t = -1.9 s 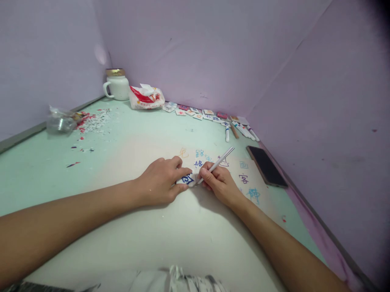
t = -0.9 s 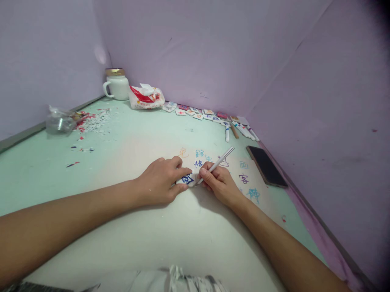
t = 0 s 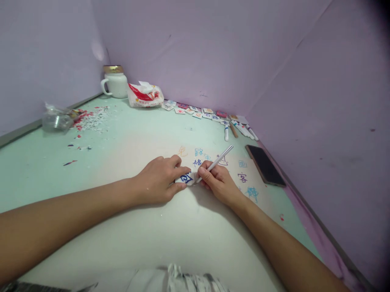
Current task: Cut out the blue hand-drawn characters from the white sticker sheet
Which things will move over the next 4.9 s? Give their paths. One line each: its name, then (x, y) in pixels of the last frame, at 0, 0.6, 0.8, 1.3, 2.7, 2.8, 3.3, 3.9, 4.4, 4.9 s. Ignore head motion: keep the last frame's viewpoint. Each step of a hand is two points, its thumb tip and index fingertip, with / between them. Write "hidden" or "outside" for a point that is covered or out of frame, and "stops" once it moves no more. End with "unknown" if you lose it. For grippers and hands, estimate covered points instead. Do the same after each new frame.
right hand: (196, 166)/(199, 179) (198, 164)/(201, 179) (198, 165)/(201, 178) (199, 163)/(202, 178) stops

